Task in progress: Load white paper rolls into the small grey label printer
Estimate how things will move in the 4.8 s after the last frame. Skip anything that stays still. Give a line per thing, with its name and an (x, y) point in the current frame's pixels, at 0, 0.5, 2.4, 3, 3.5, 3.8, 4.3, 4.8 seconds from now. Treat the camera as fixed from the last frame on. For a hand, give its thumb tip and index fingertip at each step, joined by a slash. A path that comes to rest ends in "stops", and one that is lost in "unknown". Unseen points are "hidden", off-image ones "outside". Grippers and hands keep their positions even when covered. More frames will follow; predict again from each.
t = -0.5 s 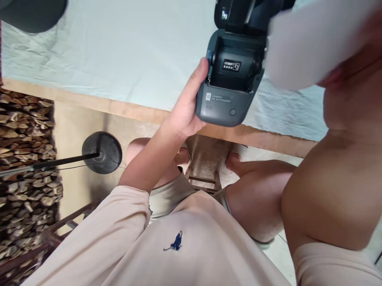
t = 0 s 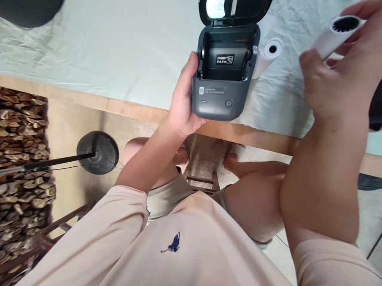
small grey label printer: (224, 73) (225, 73) (228, 78) (231, 79) (230, 75) (231, 74) (227, 73) (238, 78)
thin white paper roll with wide core: (334, 37) hidden hidden hidden hidden hidden (330, 48) hidden
white paper roll with narrow core: (267, 54) (267, 54) (271, 24) (246, 61) (233, 72) (230, 78) (228, 78) (240, 92)
left hand: (196, 52)/(229, 64) (197, 52)/(233, 58) (206, 55)/(230, 65) (214, 59)/(237, 56) (209, 57)/(238, 66) (226, 89)/(229, 59) (220, 79)/(224, 63) (228, 109)/(226, 54)

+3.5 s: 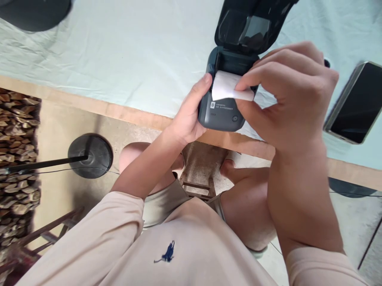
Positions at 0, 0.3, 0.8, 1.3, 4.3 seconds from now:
white paper roll with narrow core: (232, 86) (229, 91) (227, 91) (238, 104) (299, 70)
left hand: (210, 73)/(236, 82) (226, 101)/(229, 75) (220, 93)/(224, 78) (227, 120)/(225, 69) (209, 73)/(238, 85)
right hand: (243, 92)/(239, 96) (253, 87)/(251, 91) (236, 107)/(235, 105) unknown

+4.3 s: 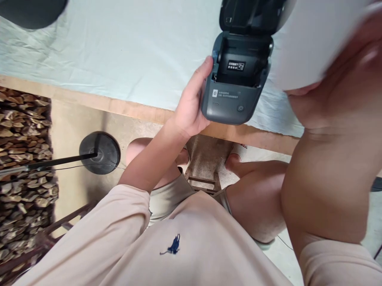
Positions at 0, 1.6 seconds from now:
white paper roll with narrow core: (316, 44) (295, 56)
left hand: (212, 57)/(243, 68) (205, 55)/(236, 57)

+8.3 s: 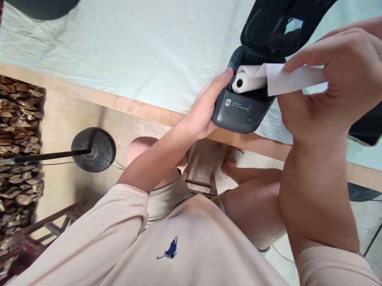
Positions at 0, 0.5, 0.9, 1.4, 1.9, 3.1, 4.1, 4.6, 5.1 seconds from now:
small grey label printer: (246, 91) (243, 86) (251, 93) (252, 99) (250, 97) (245, 95) (247, 95) (247, 94) (253, 92)
white paper roll with narrow core: (254, 79) (244, 77) (266, 83) (276, 83) hidden (275, 65) (265, 81) (262, 85) (249, 99)
left hand: (233, 68)/(251, 83) (234, 70)/(241, 81) (246, 92)/(253, 76) (254, 91)/(257, 81) (252, 92)/(255, 79) (248, 86)/(248, 71) (247, 89)/(251, 73) (243, 82)/(246, 80) (246, 105)/(249, 78)
right hand: (280, 79)/(281, 74) (260, 107)/(253, 102) (274, 94)/(271, 65) (267, 100)/(271, 80) (282, 92)/(288, 65) (284, 63)/(297, 61) (269, 103)/(278, 81) (277, 92)/(272, 87) (333, 59)/outside

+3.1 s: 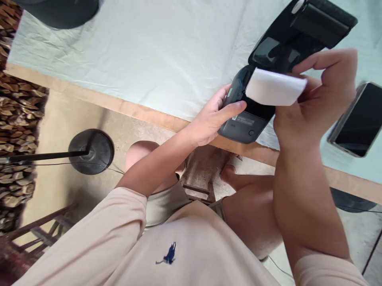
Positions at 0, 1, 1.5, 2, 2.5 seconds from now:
small grey label printer: (246, 106) (247, 106) (247, 105) (253, 104) (252, 101)
white paper roll with narrow core: (273, 87) (266, 95) (264, 99) (253, 110) (241, 125)
left hand: (248, 99)/(249, 86) (248, 101)/(252, 88) (244, 95)/(247, 94) (246, 115)/(249, 91) (242, 95)/(247, 92)
right hand: (280, 82)/(291, 81) (267, 114)/(275, 96) (274, 106)/(270, 101) (322, 81)/(349, 36) (249, 108)/(269, 68)

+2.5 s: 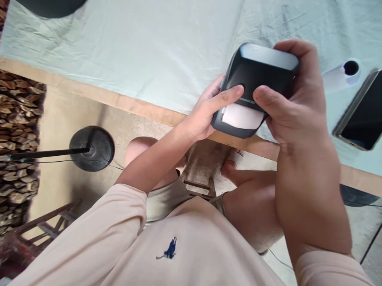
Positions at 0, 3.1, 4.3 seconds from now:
thin white paper roll with wide core: (343, 75) (280, 69) (243, 117)
left hand: (243, 84)/(249, 81) (238, 74)/(248, 84) (241, 82)/(256, 69)
right hand: (251, 98)/(273, 53) (288, 89)/(308, 40) (289, 83)/(311, 23)

